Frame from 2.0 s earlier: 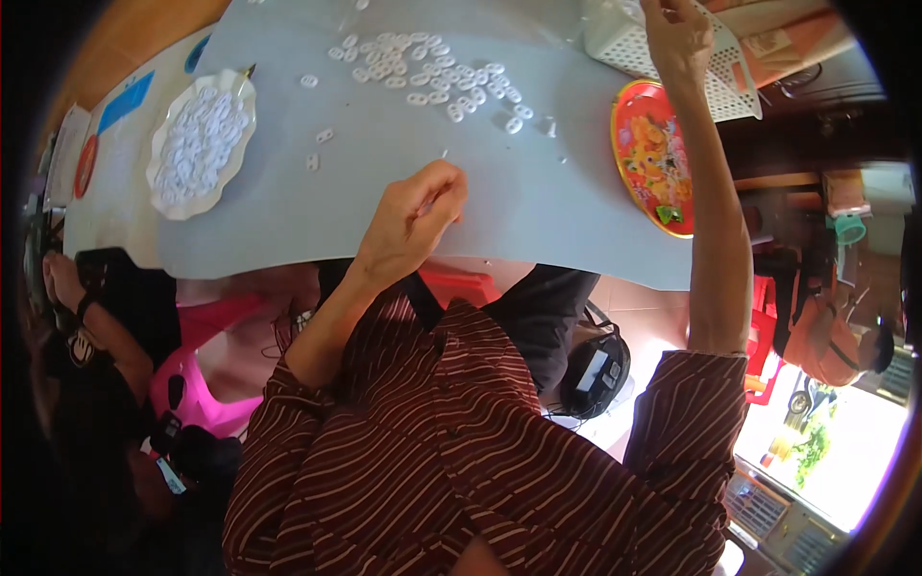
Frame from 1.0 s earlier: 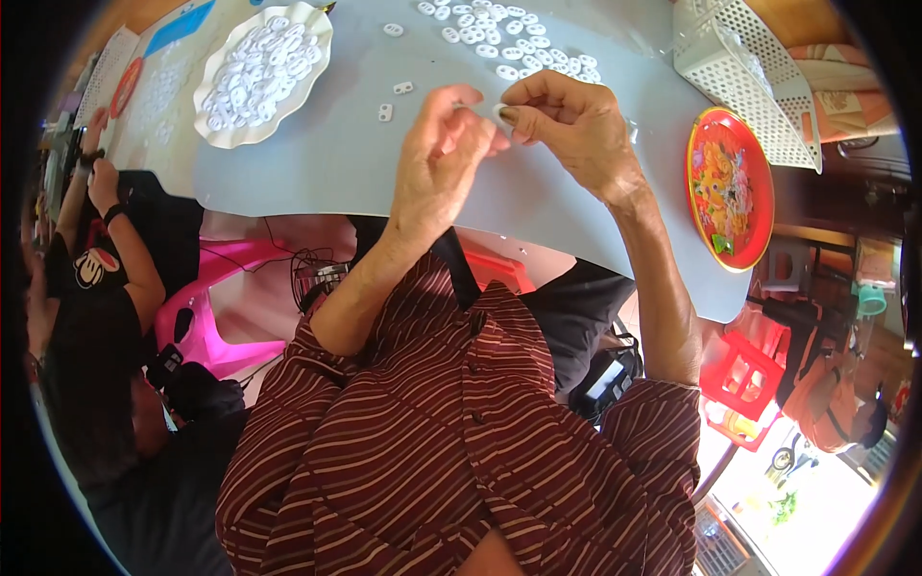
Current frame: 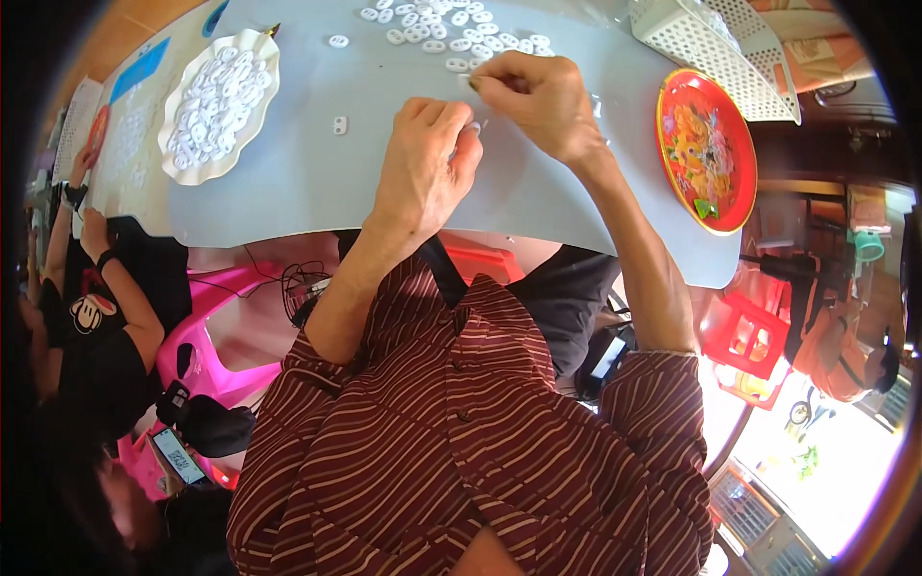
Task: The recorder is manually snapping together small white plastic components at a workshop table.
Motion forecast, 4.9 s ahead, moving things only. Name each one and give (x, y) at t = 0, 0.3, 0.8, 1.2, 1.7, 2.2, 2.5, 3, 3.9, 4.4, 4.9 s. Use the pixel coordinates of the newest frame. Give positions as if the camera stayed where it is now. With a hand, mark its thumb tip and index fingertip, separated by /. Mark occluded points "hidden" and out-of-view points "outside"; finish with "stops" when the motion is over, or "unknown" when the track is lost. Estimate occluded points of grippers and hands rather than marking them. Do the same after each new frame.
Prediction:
white oval plastic shell: (467, 84) (470, 87) (476, 94) stops
white two-hole plastic insert: (474, 127) (502, 106) (503, 120) (518, 151) (516, 154) (517, 145) (521, 139) stops
left hand: (470, 136)/(466, 128) (499, 119)/(488, 114) (515, 132)/(508, 140) (526, 157)/(523, 168) (525, 159)/(517, 166) (521, 149)/(517, 159) (524, 145)/(522, 158) (526, 146)/(520, 161) (531, 146)/(528, 156) (522, 146)/(519, 152) (473, 95)/(476, 85)
right hand: (483, 86)/(481, 84) (522, 111)/(513, 111) (531, 115)/(525, 112) (686, 114)/(684, 108) (656, 122)/(656, 120) (636, 113)/(631, 106) (541, 139)/(534, 133) (543, 134)/(543, 117) (547, 130)/(536, 139) (540, 136)/(531, 140) (535, 138)/(529, 137)

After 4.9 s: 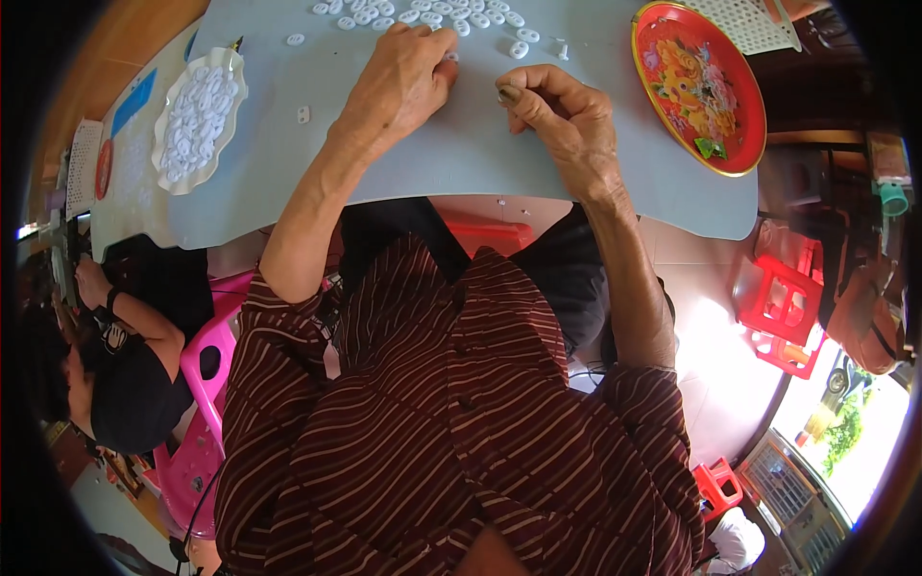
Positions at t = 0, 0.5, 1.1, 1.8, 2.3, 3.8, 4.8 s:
white oval plastic shell: (451, 58) (489, 74) (499, 67) (498, 70) (496, 77) (502, 82) (498, 86)
left hand: (444, 62)/(446, 52) (484, 66)/(491, 81) (485, 68)/(489, 89) (488, 70)/(482, 87) (487, 74)/(476, 94) (487, 76)/(479, 93) (481, 79)/(470, 98)
right hand: (508, 93)/(503, 94) (507, 95)/(499, 91) (511, 92)/(514, 63) (506, 97)/(510, 60) (510, 98)/(511, 66) (493, 108)/(500, 74) (487, 117)/(494, 78)

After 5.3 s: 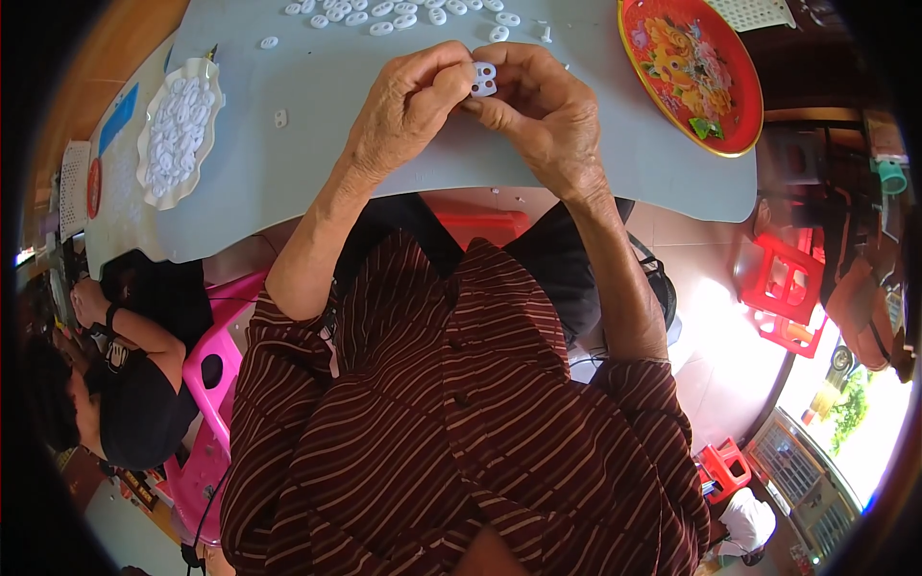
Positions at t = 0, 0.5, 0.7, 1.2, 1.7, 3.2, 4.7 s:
left hand: (470, 65)/(455, 87) (470, 67)/(457, 87) (468, 66)/(460, 84) (473, 64)/(464, 80) (475, 61)/(464, 81) (467, 69)/(453, 94) (457, 107)/(459, 116)
right hand: (474, 98)/(480, 64) (486, 88)/(483, 62) (489, 89)/(487, 61) (488, 92)/(488, 56) (491, 87)/(494, 53) (474, 97)/(489, 75) unknown

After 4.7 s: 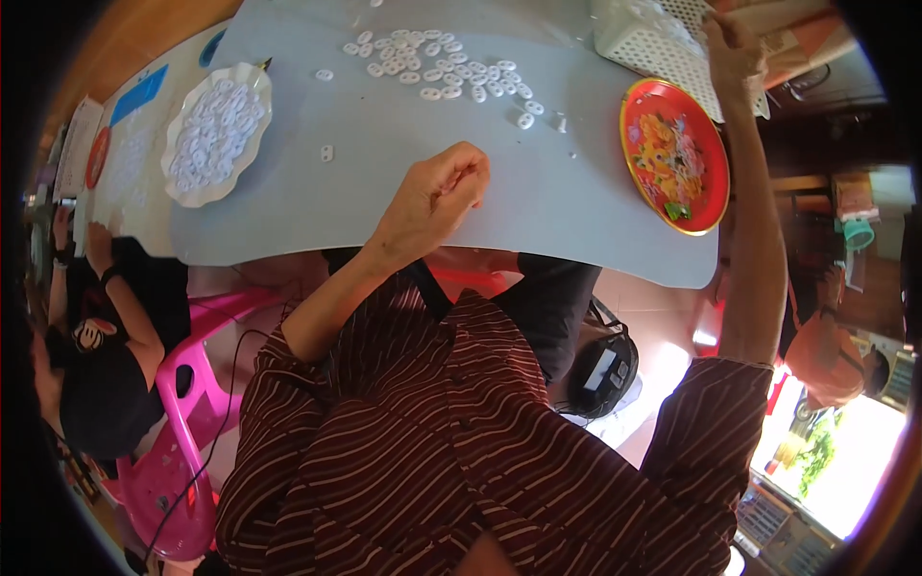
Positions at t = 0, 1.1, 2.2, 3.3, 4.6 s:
white two-hole plastic insert: (327, 153) (410, 158) (476, 174) stops
left hand: (481, 178)/(480, 185) (398, 151)/(418, 170) (473, 174)/(473, 182) stops
right hand: (711, 22)/(713, 14) (425, 149)/(427, 145) (656, 115)/(655, 109) (643, 138)/(644, 133) (650, 142)/(650, 137)

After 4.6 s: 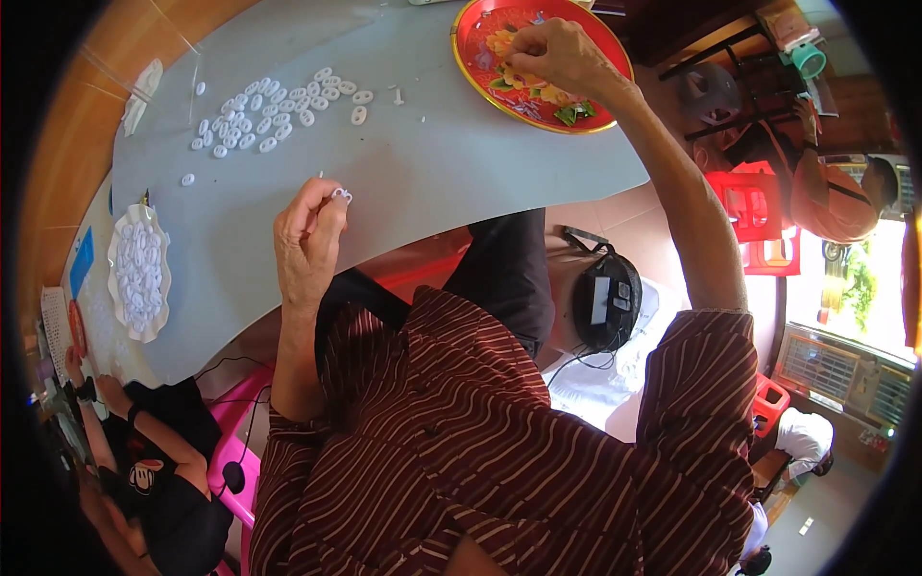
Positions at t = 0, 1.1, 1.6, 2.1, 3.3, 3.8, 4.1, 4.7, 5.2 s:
white two-hole plastic insert: (341, 196) (342, 195) (344, 190) (345, 177) (355, 174) (345, 179) (339, 186) (366, 182) (363, 181)
left hand: (339, 199)/(339, 204) (337, 200)/(337, 205) (340, 196)/(342, 199) (343, 182)/(351, 187) (352, 179)/(360, 183) (342, 183)/(347, 187) (337, 185)/(342, 187) (364, 188)/(369, 191) (360, 185)/(368, 190)
right hand: (518, 60)/(518, 54) (491, 47)/(496, 43) (408, 104)/(403, 104) (353, 152)/(348, 145) (363, 154)/(356, 149) (352, 166)/(348, 170) (339, 171)/(350, 173) (366, 167)/(369, 174) (366, 162)/(371, 171)

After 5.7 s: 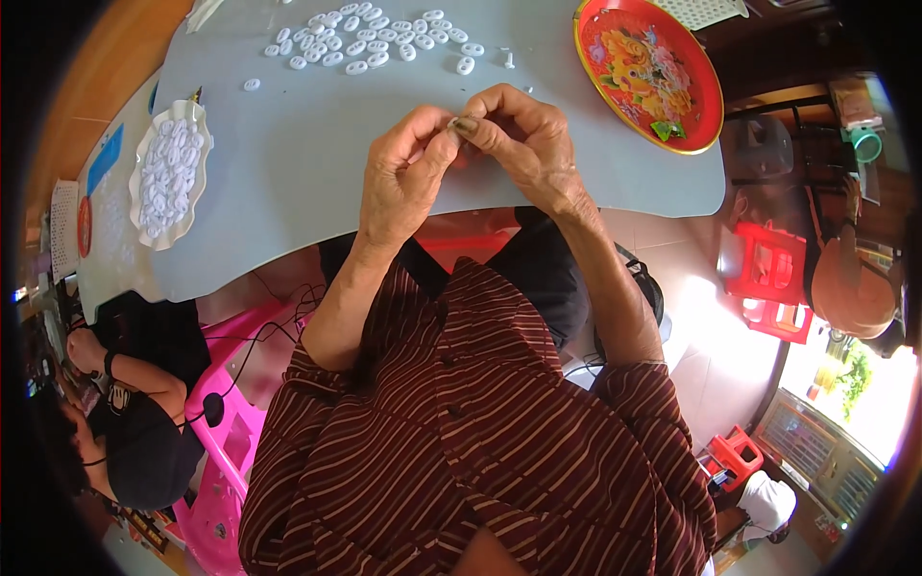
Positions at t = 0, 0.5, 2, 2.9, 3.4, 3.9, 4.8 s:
white two-hole plastic insert: (454, 125) (465, 121) (417, 158) (417, 159) (475, 114) stops
white oval plastic shell: (465, 66) (470, 64) hidden (551, 72) (469, 70) (462, 92) (473, 99)
left hand: (455, 133)/(462, 133) (459, 68)/(453, 60) (545, 110)/(547, 105) (551, 80)/(544, 62) (467, 68)/(460, 92) (457, 85)/(445, 110) (462, 94)/(452, 111)
right hand: (465, 123)/(468, 128) (470, 117)/(469, 122) (431, 167)/(428, 154) (430, 164)/(432, 151) (475, 119)/(470, 110) (473, 117)/(480, 86) (474, 116)/(479, 86)

